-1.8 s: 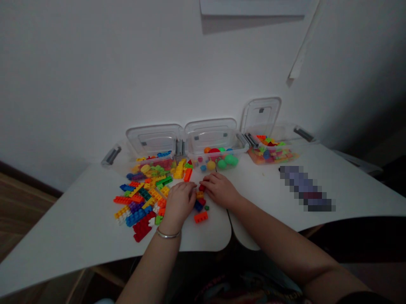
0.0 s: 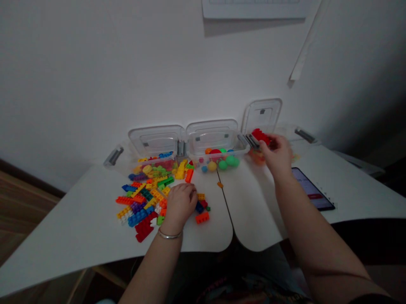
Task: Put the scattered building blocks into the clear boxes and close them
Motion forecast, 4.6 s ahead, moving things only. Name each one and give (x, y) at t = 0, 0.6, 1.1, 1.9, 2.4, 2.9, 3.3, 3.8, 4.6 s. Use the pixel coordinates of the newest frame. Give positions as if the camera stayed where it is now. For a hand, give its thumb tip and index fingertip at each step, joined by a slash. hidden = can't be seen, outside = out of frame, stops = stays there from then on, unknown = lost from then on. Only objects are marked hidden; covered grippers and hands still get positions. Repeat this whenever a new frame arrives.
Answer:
long red block: (261, 137) (268, 141) (276, 144) stops
golden yellow block: (201, 197) (201, 197) (202, 191) (209, 186) (229, 164) (270, 126) (265, 138) stops
dark blue block: (199, 207) (199, 207) (198, 200) (196, 195) (194, 192) (193, 191) (193, 191) (197, 191) (208, 184)
left hand: (194, 192)/(196, 191) (195, 190)/(195, 187) (195, 193)/(196, 189) (198, 194)/(197, 192) (198, 194)/(196, 184) (195, 193)/(193, 185) (195, 193)/(194, 183) (196, 193)/(198, 183) (197, 190)/(196, 186)
right hand: (260, 143)/(264, 138) (270, 139)/(274, 135) (211, 184)/(204, 184) (211, 190)/(207, 185) (231, 168)/(230, 161) (270, 131)/(272, 125) (263, 138)/(263, 129) (201, 192)/(197, 186) (211, 188)/(207, 181)

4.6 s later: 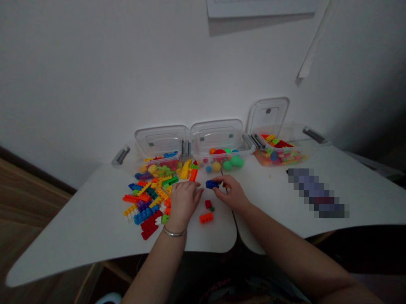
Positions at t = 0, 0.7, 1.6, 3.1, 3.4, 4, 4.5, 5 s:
dark blue block: (212, 184) (275, 126) (264, 136) stops
small red square block: (208, 203) (208, 203) (209, 204) (267, 147) (285, 129) hidden hidden hidden
short orange block: (206, 218) (206, 218) (206, 218) (200, 195) (200, 193) (202, 188) (204, 192) (210, 189)
right hand: (215, 188)/(211, 181) (274, 129)/(277, 127) (209, 209)/(203, 200) (263, 151)/(269, 143) (283, 132)/(285, 128) (262, 142)/(261, 135) (207, 196)/(204, 190) (212, 192)/(209, 187)

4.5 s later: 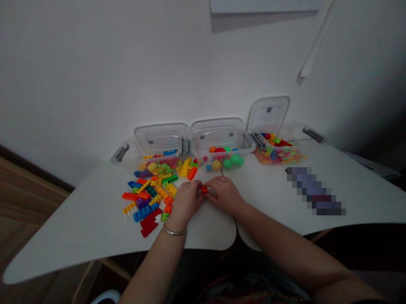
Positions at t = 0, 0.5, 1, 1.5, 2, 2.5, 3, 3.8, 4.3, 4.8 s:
short orange block: (204, 190) (209, 187) (261, 145) (273, 138) (271, 141) (271, 141) (271, 141) hidden hidden hidden
long orange block: (192, 173) (192, 173) (192, 173) (192, 173) (192, 173) (194, 176) (206, 186) (252, 146) (273, 136) (270, 137)
left hand: (202, 194)/(202, 187) (203, 193)/(204, 190) (202, 192)/(204, 192) (201, 192)/(204, 192) (198, 191)/(202, 189) (198, 188)/(197, 182) (203, 192)/(205, 193) (197, 192)/(199, 188) (199, 192)/(203, 188) (192, 184)/(195, 178)
right hand: (206, 194)/(204, 188) (212, 190)/(209, 185) (259, 149)/(264, 144) (274, 137)/(278, 136) (232, 164)/(225, 164) (209, 190)/(204, 181) (206, 185)/(207, 183) (253, 151)/(256, 147) (281, 136)/(282, 134) (230, 164)/(226, 158)

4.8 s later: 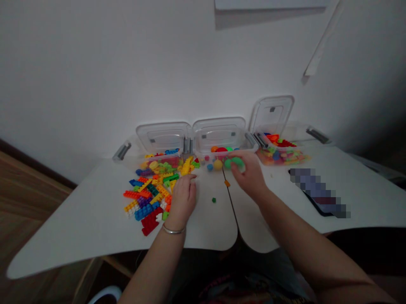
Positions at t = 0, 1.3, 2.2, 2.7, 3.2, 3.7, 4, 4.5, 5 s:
small lime green block: hidden (214, 181) (254, 159) (283, 142) (283, 142) (283, 142) (283, 142) hidden hidden
narrow yellow block: hidden (204, 185) (203, 186) (205, 186) (209, 188) (222, 182) (266, 149) (287, 135) (283, 142)
left hand: (193, 183)/(197, 177) (200, 189)/(202, 189) (198, 190)/(202, 182) (200, 191)/(204, 184) (201, 190)/(205, 185) (201, 191)/(203, 187) (201, 191)/(202, 188) (200, 190)/(204, 185) (202, 191)/(204, 183)
right hand: (232, 164)/(228, 158) (214, 184)/(213, 179) unknown

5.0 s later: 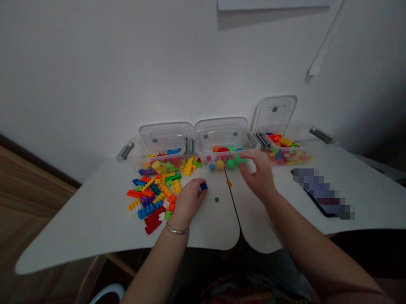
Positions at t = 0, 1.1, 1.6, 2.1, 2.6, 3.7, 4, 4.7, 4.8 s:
small dark blue block: (204, 187) (217, 179) (288, 133) (289, 138) hidden hidden hidden hidden hidden
wide bright yellow block: hidden (186, 168) (186, 168) (188, 172) (191, 176) (215, 184) (221, 178) stops
left hand: (203, 190)/(205, 183) (201, 187)/(204, 176) (196, 186)/(195, 172) (196, 186)/(197, 181) (193, 183)/(189, 171) (207, 186)/(206, 177) (198, 179)/(196, 165) (200, 170)/(199, 160) (201, 171)/(199, 161)
right hand: (241, 163)/(239, 157) (221, 184)/(219, 177) (286, 138)/(292, 133) (290, 138)/(293, 137) (241, 165)/(237, 160) (217, 188)/(215, 182) (224, 182)/(221, 175) stops

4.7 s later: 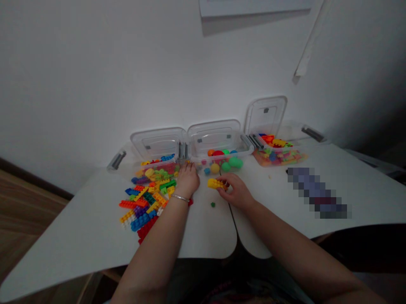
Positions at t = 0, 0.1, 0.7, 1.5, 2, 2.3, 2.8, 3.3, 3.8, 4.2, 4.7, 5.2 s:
wide bright yellow block: (216, 183) (217, 183) (214, 186) (217, 180) (291, 122) (278, 139) stops
tiny red block: hidden hidden hidden hidden hidden hidden (201, 183) (208, 182) (214, 180) (257, 147) (294, 134) (287, 144)
tiny yellow block: hidden hidden hidden (193, 175) hidden hidden hidden (203, 183) stops
left hand: (196, 174)/(195, 164) (197, 176)/(195, 165) (193, 171)/(194, 163) (198, 181)/(199, 179) (198, 181)/(199, 179) (198, 181)/(200, 180) (202, 186)/(202, 181) (203, 187)/(206, 178) (203, 184)/(205, 178) stops
right hand: (219, 187)/(216, 181) (219, 187)/(216, 181) (218, 191)/(214, 184) (222, 184)/(219, 177) (288, 128)/(295, 123) (284, 133)/(290, 127) (211, 186)/(206, 182) (208, 188)/(206, 183) (216, 183)/(212, 178) (255, 152)/(258, 144) (290, 137)/(294, 133) (248, 152)/(246, 146)

